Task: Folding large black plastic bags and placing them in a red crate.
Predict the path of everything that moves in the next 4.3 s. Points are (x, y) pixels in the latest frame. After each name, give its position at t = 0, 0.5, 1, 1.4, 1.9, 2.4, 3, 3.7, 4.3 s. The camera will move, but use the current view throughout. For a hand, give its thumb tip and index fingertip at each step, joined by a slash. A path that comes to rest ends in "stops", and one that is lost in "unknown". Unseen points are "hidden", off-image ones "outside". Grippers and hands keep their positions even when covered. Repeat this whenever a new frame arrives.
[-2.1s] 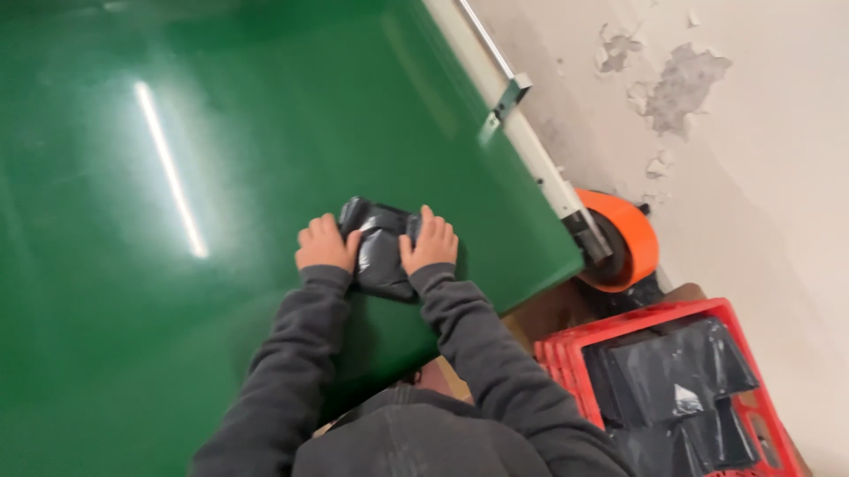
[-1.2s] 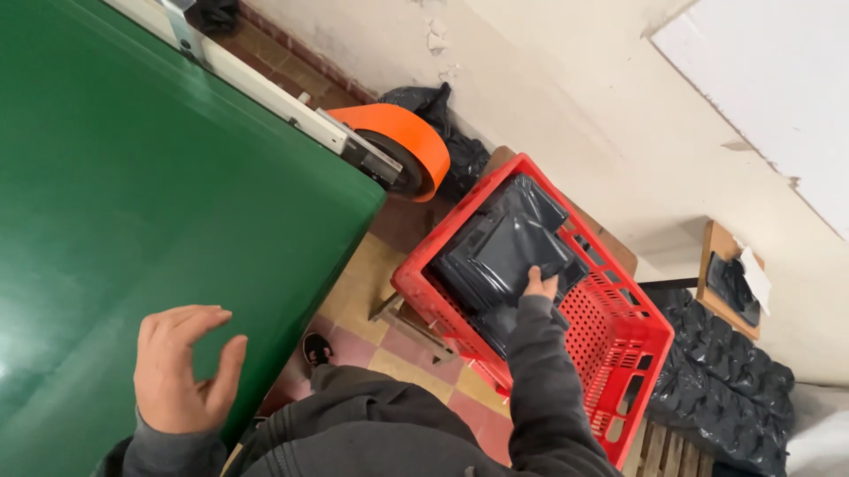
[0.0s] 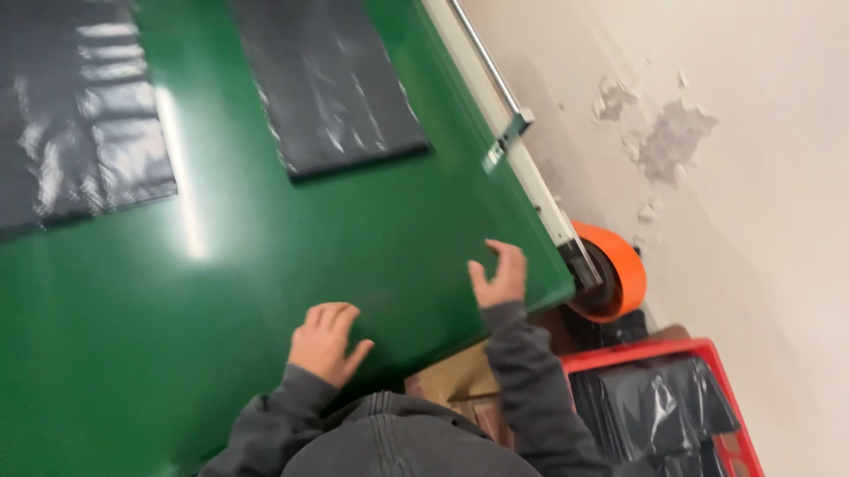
black plastic bag: (332, 80) (355, 172) (360, 176) (362, 201) (368, 209) (360, 212) (367, 223) (418, 244) (427, 235)
wide glossy black plastic bag: (73, 113) (73, 113) (73, 113) (73, 113) (73, 113) (73, 113) (73, 113) (73, 113) (57, 253)
left hand: (364, 340)/(350, 307) (384, 347)/(373, 292) (344, 312)/(346, 298) (289, 183)/(281, 182) (327, 165)/(306, 146) (251, 208)/(306, 204) (332, 291)/(329, 286) (393, 226)/(369, 227) (241, 378)/(206, 338)
right hand: (474, 263)/(491, 243) (458, 260)/(495, 244) (484, 242)/(483, 220) (458, 188)/(442, 186) (399, 162)/(408, 138) (428, 206)/(418, 195) (364, 283)/(353, 243) (446, 256)/(440, 256) (260, 291)/(238, 287)

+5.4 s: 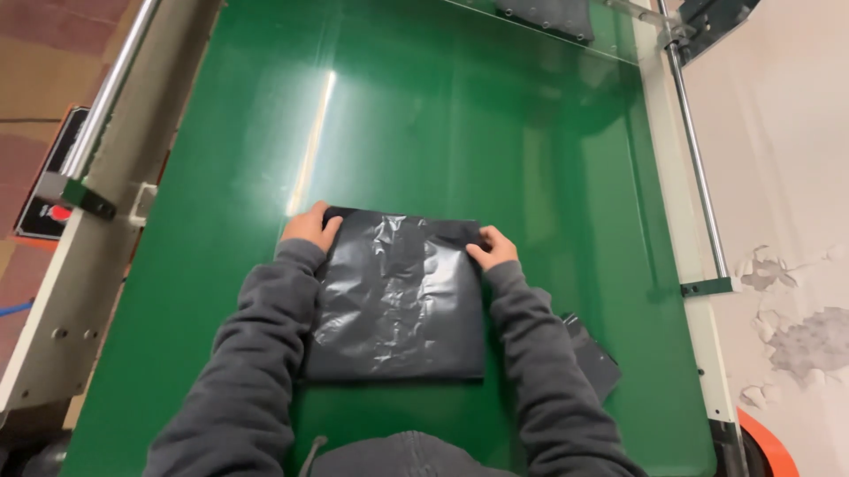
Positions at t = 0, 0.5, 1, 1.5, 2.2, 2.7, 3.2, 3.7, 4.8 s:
black plastic bag: (592, 358) (592, 358) (592, 358) (592, 358) (592, 358) (552, 371) (535, 350) (548, 418) outside
wide glossy black plastic bag: (398, 294) (381, 292) (388, 344) (404, 343) (451, 358) (596, 386) (574, 361) (618, 452) outside
left hand: (340, 217)/(327, 210) (390, 285)/(383, 266) (292, 323)/(284, 304) (344, 392)/(347, 386) (432, 337)/(418, 320) (577, 356)/(564, 343) (555, 329)/(533, 313) (588, 413)/(605, 396) outside
right hand: (469, 244)/(485, 225) (429, 240)/(433, 226) (463, 371)/(453, 361) (417, 398)/(404, 355) (456, 373)/(448, 364) (594, 389)/(595, 386) (568, 368)/(587, 372) (607, 449)/(652, 411) outside

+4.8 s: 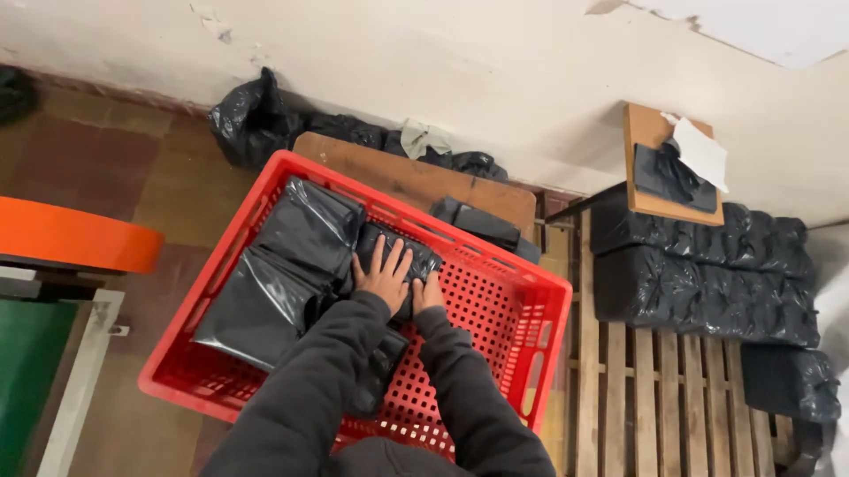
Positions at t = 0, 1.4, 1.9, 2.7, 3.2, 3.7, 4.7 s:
wide glossy black plastic bag: (395, 265) (224, 455) hidden hidden hidden hidden hidden
left hand: (406, 283)/(410, 250) outside outside outside outside outside outside
right hand: (416, 279)/(424, 272) (36, 313)/(55, 263) outside outside outside outside (18, 316)/(42, 307)

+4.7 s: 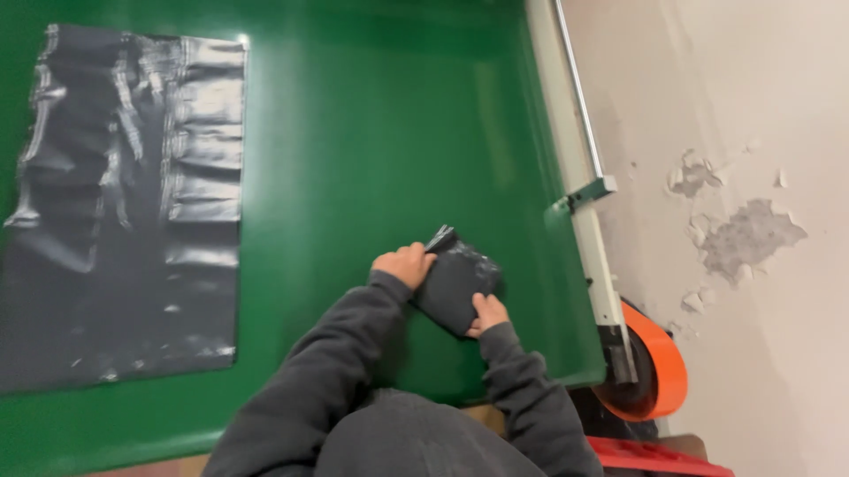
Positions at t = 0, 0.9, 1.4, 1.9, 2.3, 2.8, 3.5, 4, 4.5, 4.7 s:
wide glossy black plastic bag: (130, 199) (158, 239) (217, 286) (250, 241) (227, 240) (211, 279) (287, 304) (289, 294) (457, 270) (463, 268)
left hand: (435, 257)/(417, 258) (231, 375)/(221, 363) (110, 390)/(111, 374) (139, 174)/(128, 175) (130, 208)/(193, 211) (127, 321)/(70, 279) (236, 278)/(234, 295) (251, 271)/(240, 262) (433, 240)/(426, 232) (443, 230)/(429, 227)
right hand: (477, 295)/(475, 297) (245, 389)/(221, 347) (342, 334)/(335, 309) (279, 165)/(285, 143) (257, 181)/(249, 169) (303, 292)/(290, 283) (318, 330)/(317, 311) (311, 314)/(307, 306) (478, 273)/(506, 262) (485, 268)/(515, 256)

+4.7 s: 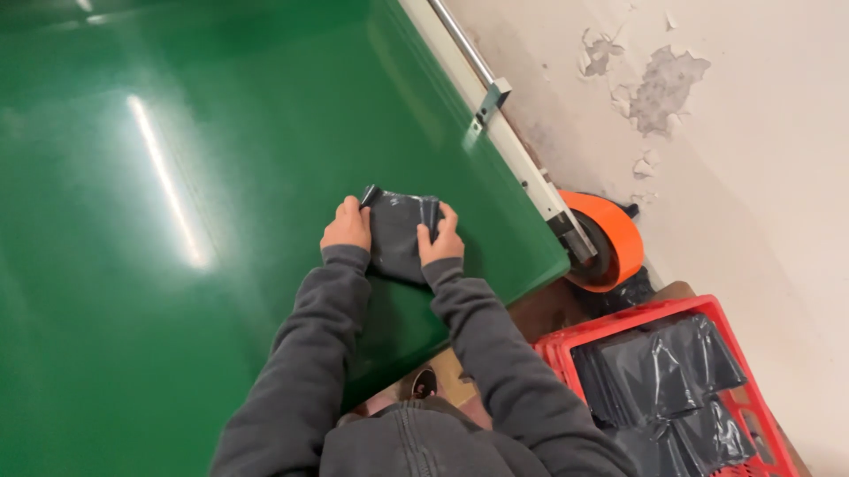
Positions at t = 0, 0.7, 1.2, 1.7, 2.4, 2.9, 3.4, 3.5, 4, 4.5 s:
black plastic bag: (401, 240) (435, 306) (605, 475) (570, 452) hidden hidden hidden hidden hidden hidden
wide glossy black plastic bag: (401, 235) (476, 308) (629, 475) (590, 454) (672, 463) (672, 463) hidden hidden hidden hidden
black plastic bag: hidden hidden hidden hidden (331, 144) (360, 208) (351, 210) (348, 212) (340, 227) (351, 218)
left hand: (368, 208)/(355, 210) (458, 320)/(465, 298) (524, 388)/(535, 362) (472, 375)/(477, 349) (416, 362)/(410, 334) (387, 369)/(370, 321) (400, 356)/(373, 318) (369, 346)/(369, 329) (276, 232)/(269, 228) (301, 196)/(273, 179)
right hand: (422, 226)/(445, 204) (481, 314)/(491, 273) outside (615, 475)/outside (585, 355)/(601, 348) (461, 259)/(493, 239) (475, 241)/(481, 214) (478, 239)/(485, 199) (446, 203)/(427, 190) (372, 160)/(369, 123)

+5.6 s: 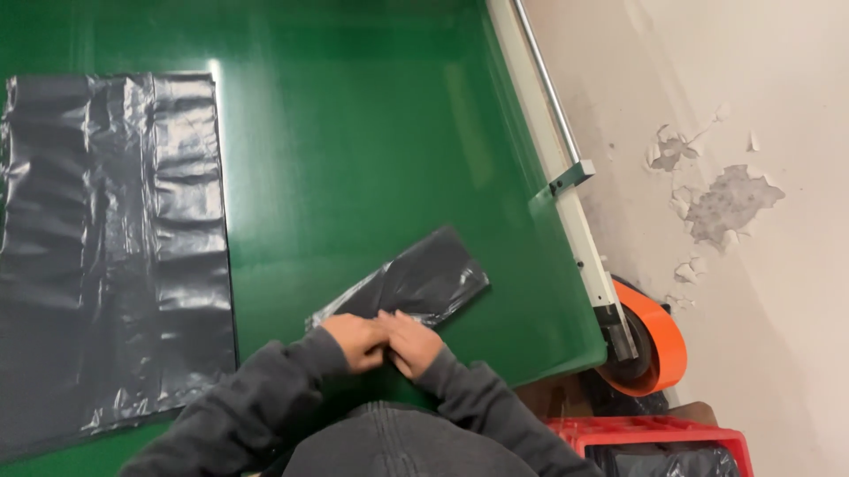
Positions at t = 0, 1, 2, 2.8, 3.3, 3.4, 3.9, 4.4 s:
black plastic bag: (405, 289) (464, 279) stops
wide glossy black plastic bag: (113, 252) (165, 250) (260, 278) (271, 247) (269, 281) (267, 281) (296, 288) (315, 270)
left hand: (379, 343)/(383, 332) (279, 390)/(238, 349) (121, 411)/(119, 392) (195, 219)/(180, 209) (92, 283)/(164, 270) (129, 301)/(120, 282) (235, 349)/(239, 345) (247, 259)/(218, 251)
right hand: (394, 352)/(379, 322) (380, 341)/(371, 318) (346, 332)/(350, 322) (265, 164)/(267, 146) (303, 278)/(289, 274) (314, 282)/(299, 275) (257, 365)/(228, 352) (319, 282)/(316, 281)

